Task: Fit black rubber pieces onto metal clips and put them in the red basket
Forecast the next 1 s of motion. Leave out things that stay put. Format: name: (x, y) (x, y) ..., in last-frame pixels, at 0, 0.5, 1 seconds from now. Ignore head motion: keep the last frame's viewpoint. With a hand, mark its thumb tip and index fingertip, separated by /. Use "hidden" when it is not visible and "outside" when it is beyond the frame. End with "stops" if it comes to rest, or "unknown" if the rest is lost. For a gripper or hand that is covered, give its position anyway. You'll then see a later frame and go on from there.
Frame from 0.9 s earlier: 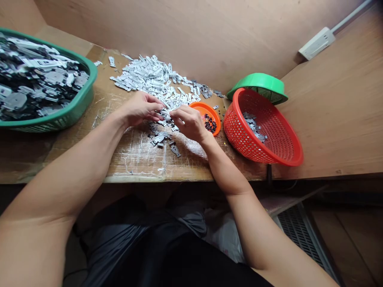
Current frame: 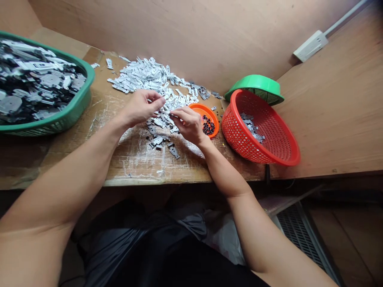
left hand: (166, 109)/(165, 108) (175, 116)/(172, 116) (172, 120)/(165, 124)
right hand: (167, 117)/(168, 120) (167, 107)/(174, 113) (166, 112)/(174, 118)

